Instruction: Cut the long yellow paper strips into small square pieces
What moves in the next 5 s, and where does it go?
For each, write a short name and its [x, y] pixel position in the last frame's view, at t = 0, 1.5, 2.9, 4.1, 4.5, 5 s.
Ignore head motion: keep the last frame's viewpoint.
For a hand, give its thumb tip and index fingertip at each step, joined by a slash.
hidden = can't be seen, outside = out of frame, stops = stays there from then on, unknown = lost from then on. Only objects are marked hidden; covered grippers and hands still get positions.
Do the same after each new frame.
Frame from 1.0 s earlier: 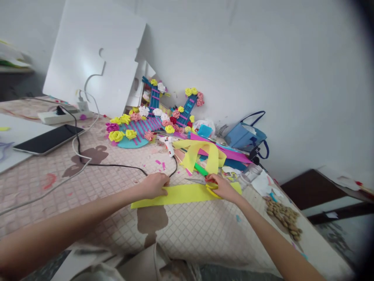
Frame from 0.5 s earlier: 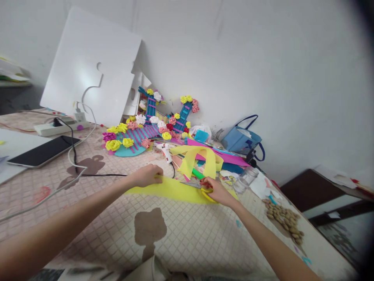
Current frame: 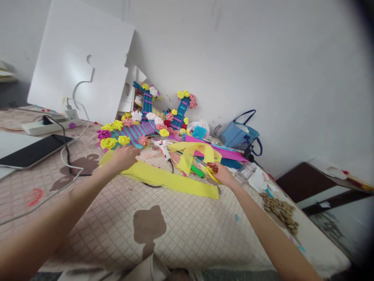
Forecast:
red and yellow handled scissors: [209, 169] [211, 179] stops
long yellow paper strip: [186, 158] [186, 158] [186, 158] [176, 178] [175, 197] [162, 188]
right hand: [207, 174]/[209, 168] [210, 179]/[210, 176] [193, 180]/[190, 176] [182, 187]/[179, 174] [181, 187]/[182, 188] [177, 195]/[182, 197]

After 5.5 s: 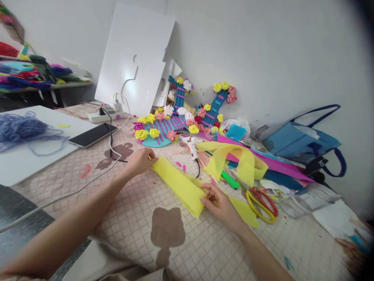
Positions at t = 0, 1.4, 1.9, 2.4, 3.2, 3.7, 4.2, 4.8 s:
long yellow paper strip: [179, 185] [207, 188] [207, 192] [209, 197] [214, 227] [215, 230] [215, 233] [199, 220]
left hand: [157, 159]/[153, 160] [187, 160]/[186, 157] [189, 164]/[187, 161] [185, 165]/[184, 160] [195, 180]/[191, 180] [197, 179]/[192, 182] [196, 183]/[191, 185] [181, 178]/[175, 181]
right hand: [202, 199]/[200, 189] [233, 198]/[225, 184] [225, 188]/[208, 175] [223, 210]/[211, 185] [199, 190]/[203, 192] [199, 187]/[203, 192] [198, 189]/[202, 195] [208, 201]/[192, 188]

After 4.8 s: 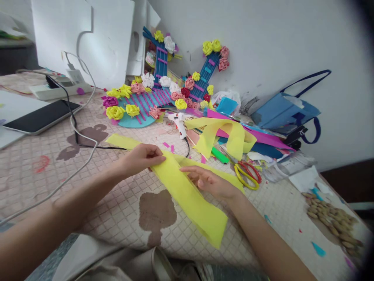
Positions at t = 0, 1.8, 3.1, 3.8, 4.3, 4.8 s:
long yellow paper strip: [190, 199] [157, 180] [156, 181] [156, 189] [155, 183] [158, 182]
left hand: [167, 160]/[161, 164] [131, 163]/[127, 165] [129, 158]/[125, 158] stops
right hand: [198, 182]/[181, 169] [178, 223]/[184, 192] [196, 188]/[191, 178] [189, 212]/[185, 211] [190, 204]/[187, 193] [190, 202]/[188, 189]

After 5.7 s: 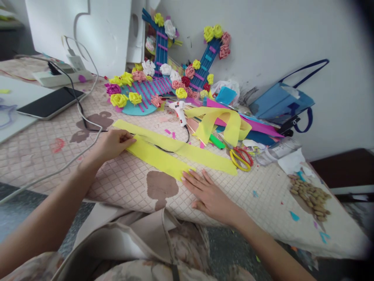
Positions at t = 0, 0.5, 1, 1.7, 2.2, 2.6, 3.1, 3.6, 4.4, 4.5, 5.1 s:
red and yellow handled scissors: [237, 155] [237, 155] [237, 155] [237, 155] [237, 155] [237, 155] [237, 155] [237, 155] [236, 154] [236, 154] [222, 137]
long yellow paper strip: [161, 162] [161, 162] [160, 159] [176, 134] [174, 126] [162, 158] [168, 152] [169, 151] [161, 152] [160, 153] [159, 146]
left hand: [136, 142]/[132, 143] [136, 142]/[131, 143] [133, 136]/[131, 138] [150, 108]/[146, 114] [147, 111]/[141, 116] [186, 127]/[185, 121] [198, 136]/[193, 139] [199, 131]/[191, 137] [190, 136]/[185, 141] [190, 137]/[185, 142] [186, 126]/[183, 132]
right hand: [190, 207]/[183, 180] [195, 206]/[188, 179] [188, 165]/[186, 153] [196, 146]/[197, 146] [205, 135]/[208, 137] [199, 146]/[199, 146] [198, 141]/[200, 145] [197, 142]/[198, 145] [234, 158]/[241, 154] [235, 158]/[242, 154] [230, 143]/[205, 139]

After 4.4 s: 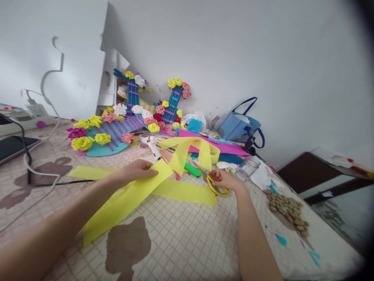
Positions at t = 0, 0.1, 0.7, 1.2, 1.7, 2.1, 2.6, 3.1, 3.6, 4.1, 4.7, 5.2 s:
red and yellow handled scissors: [214, 180] [214, 180] [187, 173] [175, 188] [171, 191] [171, 191] [169, 190] [170, 190] [167, 194] [166, 193] stops
long yellow paper strip: [127, 200] [127, 200] [125, 193] [121, 192] [120, 190] [121, 191] [121, 190] [124, 192] [121, 191] stops
left hand: [160, 174]/[158, 179] [160, 175]/[158, 179] [153, 165]/[153, 170] [148, 158]/[146, 163] [147, 157]/[147, 160] [146, 157]/[147, 161] [147, 157]/[146, 161] [148, 166]/[153, 164] [142, 172]/[147, 169] [141, 173]/[148, 170] [139, 172]/[146, 169] [141, 177]/[149, 172]
right hand: [213, 185]/[218, 179] [214, 184]/[219, 180] [195, 179]/[174, 175] [191, 176]/[160, 202] [186, 180]/[157, 208] [186, 179]/[158, 210] [186, 181]/[161, 211] [186, 179]/[160, 207] [184, 184]/[163, 213] [182, 183]/[160, 212] [183, 185]/[166, 212] [183, 184]/[161, 215]

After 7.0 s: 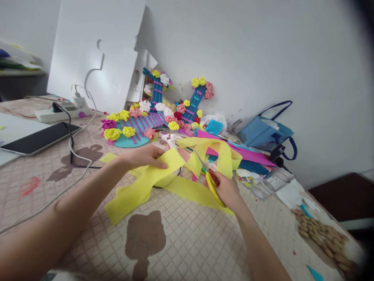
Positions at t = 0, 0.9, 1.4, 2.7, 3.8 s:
red and yellow handled scissors: [209, 176] [215, 195] stops
long yellow paper strip: [145, 183] [157, 192] [167, 182] [173, 183] [163, 192]
left hand: [168, 168]/[170, 167] [184, 175]/[183, 171] [172, 177]/[165, 181] [170, 169]/[169, 160] [169, 161]/[181, 172]
right hand: [202, 182]/[207, 180] [193, 184]/[190, 178] [192, 167]/[192, 173] [203, 165]/[205, 173] [184, 191]/[170, 183]

